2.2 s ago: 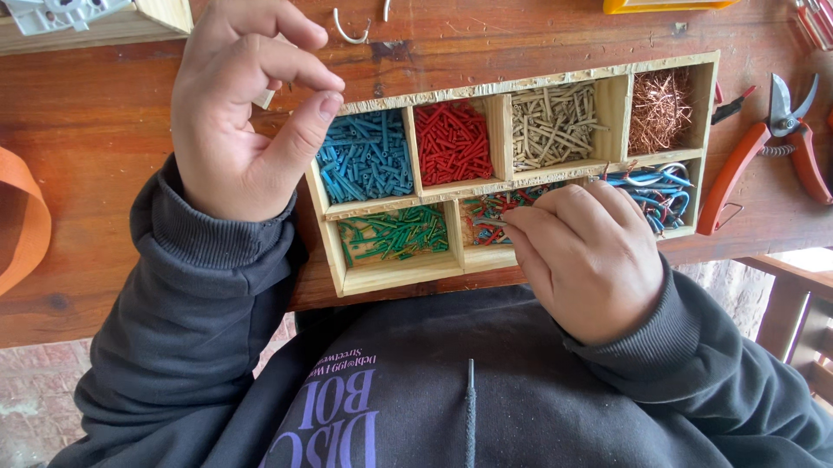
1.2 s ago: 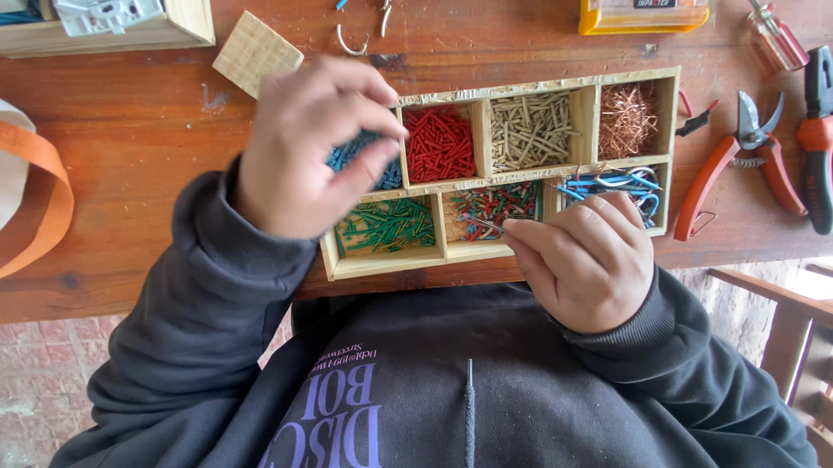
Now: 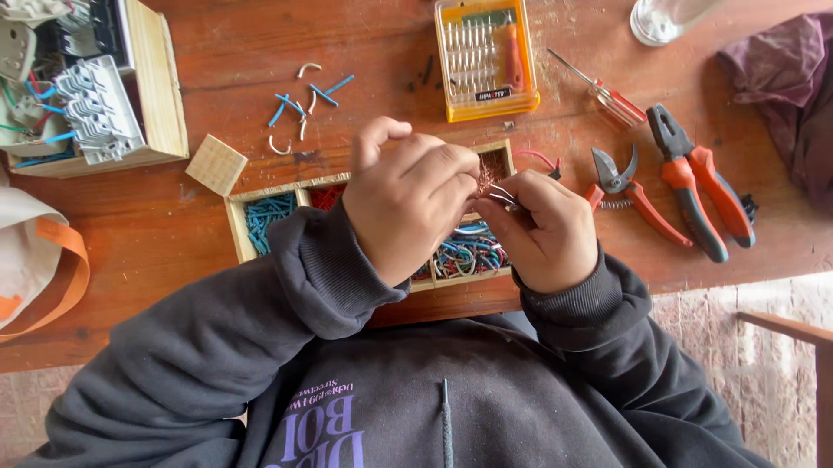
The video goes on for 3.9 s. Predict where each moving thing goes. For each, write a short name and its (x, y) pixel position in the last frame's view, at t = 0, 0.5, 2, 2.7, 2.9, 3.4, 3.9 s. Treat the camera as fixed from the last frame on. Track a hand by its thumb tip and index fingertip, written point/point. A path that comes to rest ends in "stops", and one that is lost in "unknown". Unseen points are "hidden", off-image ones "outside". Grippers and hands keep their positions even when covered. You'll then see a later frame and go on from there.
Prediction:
metal tweezers: (510, 200) (509, 198) (544, 168) (534, 176) (529, 180) (519, 188) (521, 176)
left hand: (478, 168)/(471, 188) (466, 169)/(478, 177) (419, 180)/(416, 192) (491, 187)/(501, 160) (498, 146)/(496, 161) (504, 175)/(508, 180) (490, 186)/(487, 188)
right hand: (477, 201)/(492, 208) (497, 187)/(492, 188) (513, 179)/(502, 178) (509, 184)/(520, 195) (506, 183)/(527, 202) (543, 196)/(525, 181) (534, 189)/(511, 175)

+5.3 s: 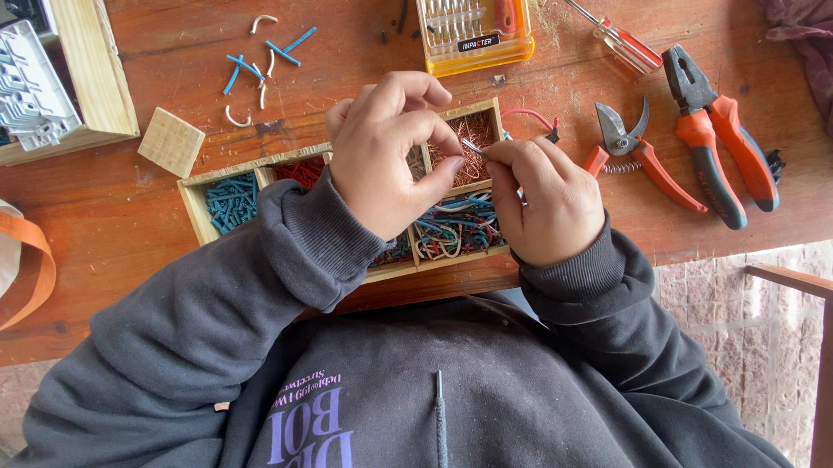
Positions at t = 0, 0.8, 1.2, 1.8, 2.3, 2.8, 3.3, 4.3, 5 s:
metal tweezers: (479, 151) (485, 151) (487, 150) (500, 165) (497, 164) (494, 162) hidden hidden (471, 145)
left hand: (458, 163)/(452, 161) (459, 157)/(454, 154) (469, 156)/(468, 148) (477, 156)/(480, 154) (476, 160)/(479, 159) (474, 159)/(475, 158) (478, 153)/(476, 158) (484, 120)/(478, 142) (458, 119)/(454, 122)
right hand: (497, 162)/(489, 155) (505, 157)/(494, 150) (509, 160)/(496, 153) (524, 162)/(513, 159) (524, 161)/(510, 156) (521, 161)/(507, 157) (507, 161)/(492, 151) (504, 153)/(498, 162) (480, 149)/(477, 136)

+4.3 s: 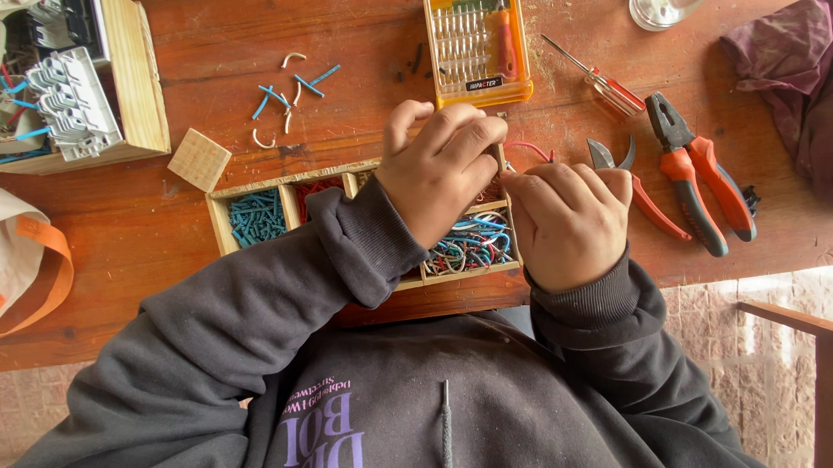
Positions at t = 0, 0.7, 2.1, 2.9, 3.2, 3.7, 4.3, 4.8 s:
metal tweezers: hidden (479, 169) hidden hidden hidden (331, 277) hidden hidden
left hand: (491, 148)/(485, 167) (467, 147)/(464, 149) (187, 174)/(213, 176) (215, 176)/(231, 177) (227, 178)/(239, 180) (228, 179)/(242, 182) (231, 178)/(243, 180) (235, 178)/(246, 181)
right hand: (508, 176)/(503, 184) (487, 173)/(485, 161) (378, 253)/(375, 255) (369, 242)/(364, 253) (385, 262)/(385, 264) (346, 272)/(343, 268) (379, 251)/(369, 253) (367, 247)/(363, 252)

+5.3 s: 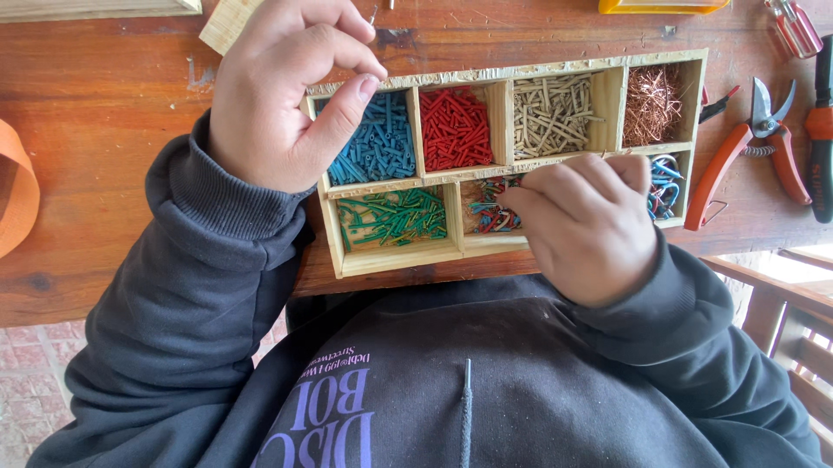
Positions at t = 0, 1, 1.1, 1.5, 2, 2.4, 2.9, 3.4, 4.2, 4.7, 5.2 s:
metal tweezers: hidden (507, 231) (488, 234) (483, 229) (492, 218) (498, 209) (529, 230) (516, 169) (530, 210) (539, 237) (435, 167)
green insulation piece: hidden (486, 239) (466, 238) hidden hidden hidden hidden hidden hidden hidden hidden
blue insulation piece: hidden hidden hidden hidden hidden hidden hidden hidden hidden (520, 243) (407, 161)
left hand: (366, 71)/(375, 74) (401, 118)/(403, 130) (400, 114)/(404, 119) (393, 99)/(393, 103) (390, 96)/(390, 100) (387, 93)/(390, 94) (384, 95)/(389, 89) (389, 99)/(391, 94) (389, 98)/(388, 96) (387, 95)/(389, 89) (343, 47)/(354, 53)
right hand: (531, 190)/(501, 201) (535, 219)/(521, 221) (512, 222)/(500, 225) (512, 224)/(493, 219) (520, 193)/(505, 195) (528, 198)/(514, 201) (549, 217)/(543, 219) (535, 178)/(527, 164) (518, 201)/(501, 204) (560, 228)/(550, 225) (454, 174)/(447, 168)

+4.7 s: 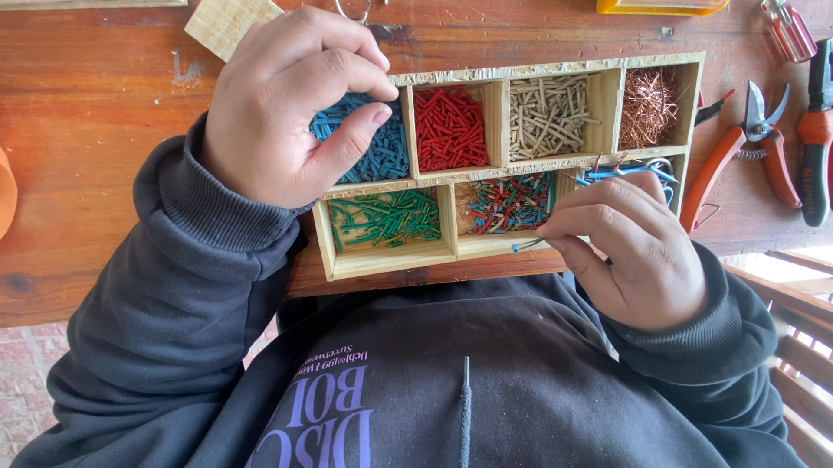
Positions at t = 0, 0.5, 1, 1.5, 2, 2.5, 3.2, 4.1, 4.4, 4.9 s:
metal tweezers: (535, 242) (431, 171) (437, 183) (470, 205) (501, 227) (532, 248) (587, 270) (559, 169) (546, 211) hidden
blue insulation piece: (515, 248) (402, 164) hidden hidden hidden hidden hidden hidden hidden hidden
tiny white insulation piece: hidden hidden hidden hidden hidden (509, 253) (569, 278) hidden hidden hidden
left hand: (383, 97)/(385, 92) (337, 48)/(349, 53) (342, 53)/(353, 61) (347, 53)/(359, 65) (349, 56)/(360, 64) (348, 58)/(359, 64) (414, 131)/(419, 131) (319, 39)/(336, 47) stops
right hand: (556, 234)/(546, 230) (450, 179)/(443, 172) (474, 185)/(446, 178) (510, 215)/(491, 211) (505, 204)/(492, 210) (563, 228)/(542, 229) (614, 244)/(601, 245) (593, 184)/(572, 164) (586, 201)/(556, 212) (561, 202)/(541, 207)

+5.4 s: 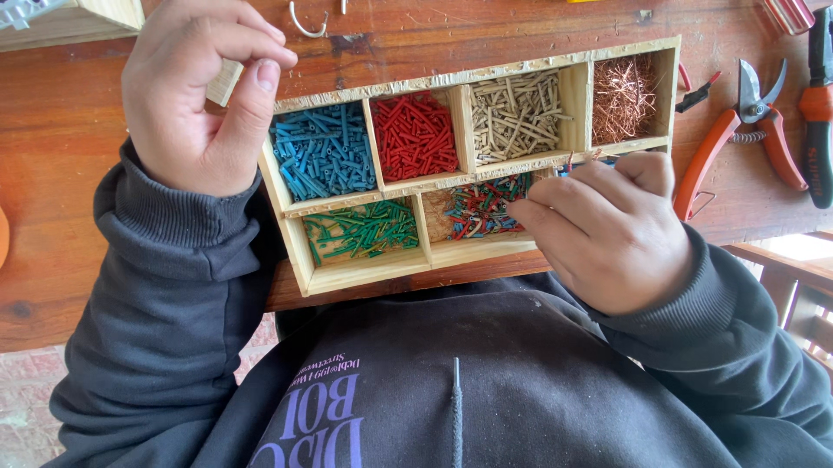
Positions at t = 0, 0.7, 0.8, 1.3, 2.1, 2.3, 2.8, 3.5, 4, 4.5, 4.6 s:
metal tweezers: hidden (519, 208) (514, 209) (521, 227) (534, 258) (533, 248) (533, 239) (556, 266) (592, 274) (686, 156) (694, 143)
short white wire piece: hidden hidden hidden hidden (507, 253) (504, 239) (505, 227) (558, 233) (579, 266) (665, 148) (677, 134)
left hand: (264, 51)/(283, 63) (271, 53)/(291, 64) (271, 53)/(291, 64) (274, 56)/(291, 66) (276, 57)/(292, 67) (276, 59)/(292, 66) (278, 59)/(296, 65) (276, 55)/(292, 65) (341, 106)/(359, 107) (682, 145)/(675, 131) (688, 136)/(681, 124)
right hand: (536, 200)/(518, 211) (547, 194)/(534, 206) (539, 199)/(526, 205) (535, 199)/(522, 207) (574, 244)/(559, 241) (567, 246)/(558, 238) (567, 240)/(562, 230) (563, 275)/(552, 281) (608, 283)/(591, 283) (707, 170)/(706, 158) (710, 155)/(708, 145)

